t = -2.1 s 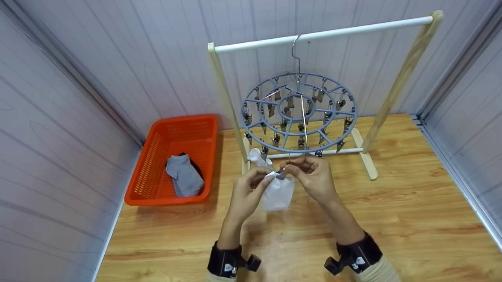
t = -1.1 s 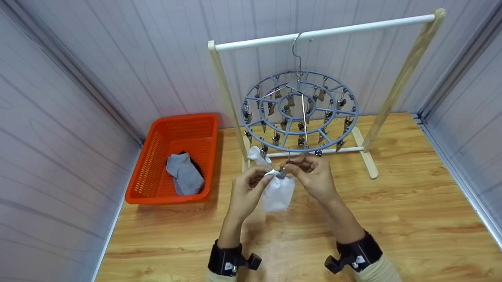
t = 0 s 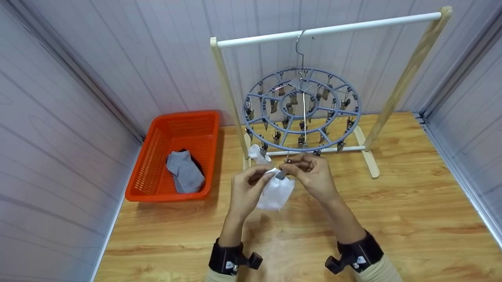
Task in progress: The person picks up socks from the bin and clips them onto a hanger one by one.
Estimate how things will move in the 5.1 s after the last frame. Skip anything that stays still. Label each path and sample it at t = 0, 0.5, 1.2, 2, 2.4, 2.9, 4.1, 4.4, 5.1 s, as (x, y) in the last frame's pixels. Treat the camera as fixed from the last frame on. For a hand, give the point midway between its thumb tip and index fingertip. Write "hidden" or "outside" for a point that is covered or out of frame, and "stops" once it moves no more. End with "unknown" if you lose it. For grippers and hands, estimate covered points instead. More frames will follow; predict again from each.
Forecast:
white sock: (275, 192) (272, 195) (259, 190) (258, 191) (259, 192) (259, 189) (275, 177) stops
left hand: (271, 170) (267, 171) (252, 168) (248, 167) (249, 168) (248, 168) (231, 161) (219, 151) (196, 139)
right hand: (283, 164) (285, 160) (301, 160) (289, 159) stops

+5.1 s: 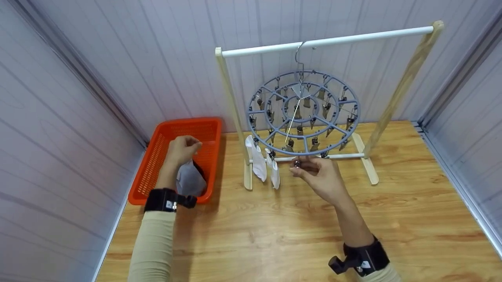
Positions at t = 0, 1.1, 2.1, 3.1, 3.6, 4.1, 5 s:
gray sock: (191, 180) (192, 175) (190, 174) (189, 169) (187, 161) (194, 151) (224, 155)
left hand: (199, 143) (176, 163) (179, 161) (180, 151) (178, 135) (179, 131) (206, 149)

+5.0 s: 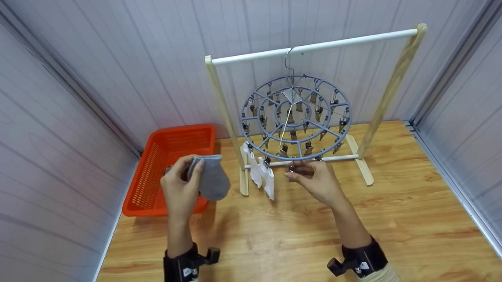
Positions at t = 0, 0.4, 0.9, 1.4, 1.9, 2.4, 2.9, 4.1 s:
gray sock: (212, 178) (239, 187) (258, 193) (264, 194) (268, 195) (273, 199) stops
left hand: (199, 159) (230, 170) (250, 173) (257, 175) (264, 176) (270, 179) stops

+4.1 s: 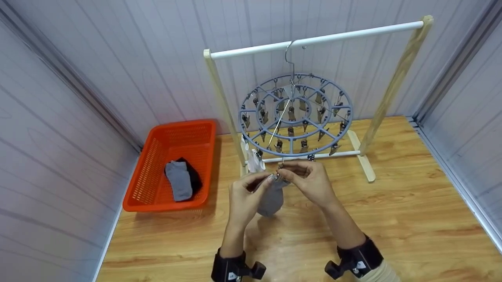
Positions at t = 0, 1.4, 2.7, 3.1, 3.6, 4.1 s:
gray sock: (271, 197) (247, 193) (257, 189) (263, 183) stops
left hand: (269, 175) (240, 169) (247, 172) (241, 171) (231, 169) (223, 167)
right hand: (277, 168) (287, 172) (284, 162) (285, 162) (284, 162) (281, 164)

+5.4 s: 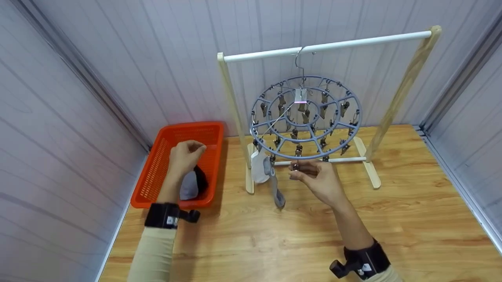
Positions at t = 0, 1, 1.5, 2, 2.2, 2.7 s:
gray sock: (189, 186) (186, 176) stops
left hand: (202, 146) (180, 156) (181, 161) stops

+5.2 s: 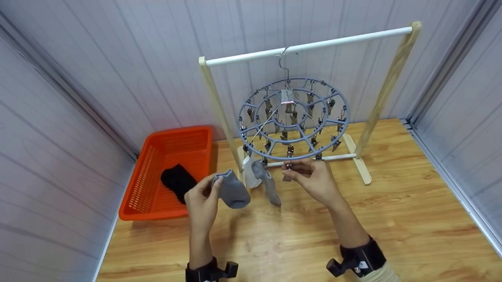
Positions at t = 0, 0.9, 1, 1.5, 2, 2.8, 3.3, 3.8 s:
gray sock: (233, 190) (258, 198) (262, 200) (265, 198) (267, 201) stops
left hand: (219, 176) (249, 180) (252, 180) (256, 180) (259, 181) (261, 184) stops

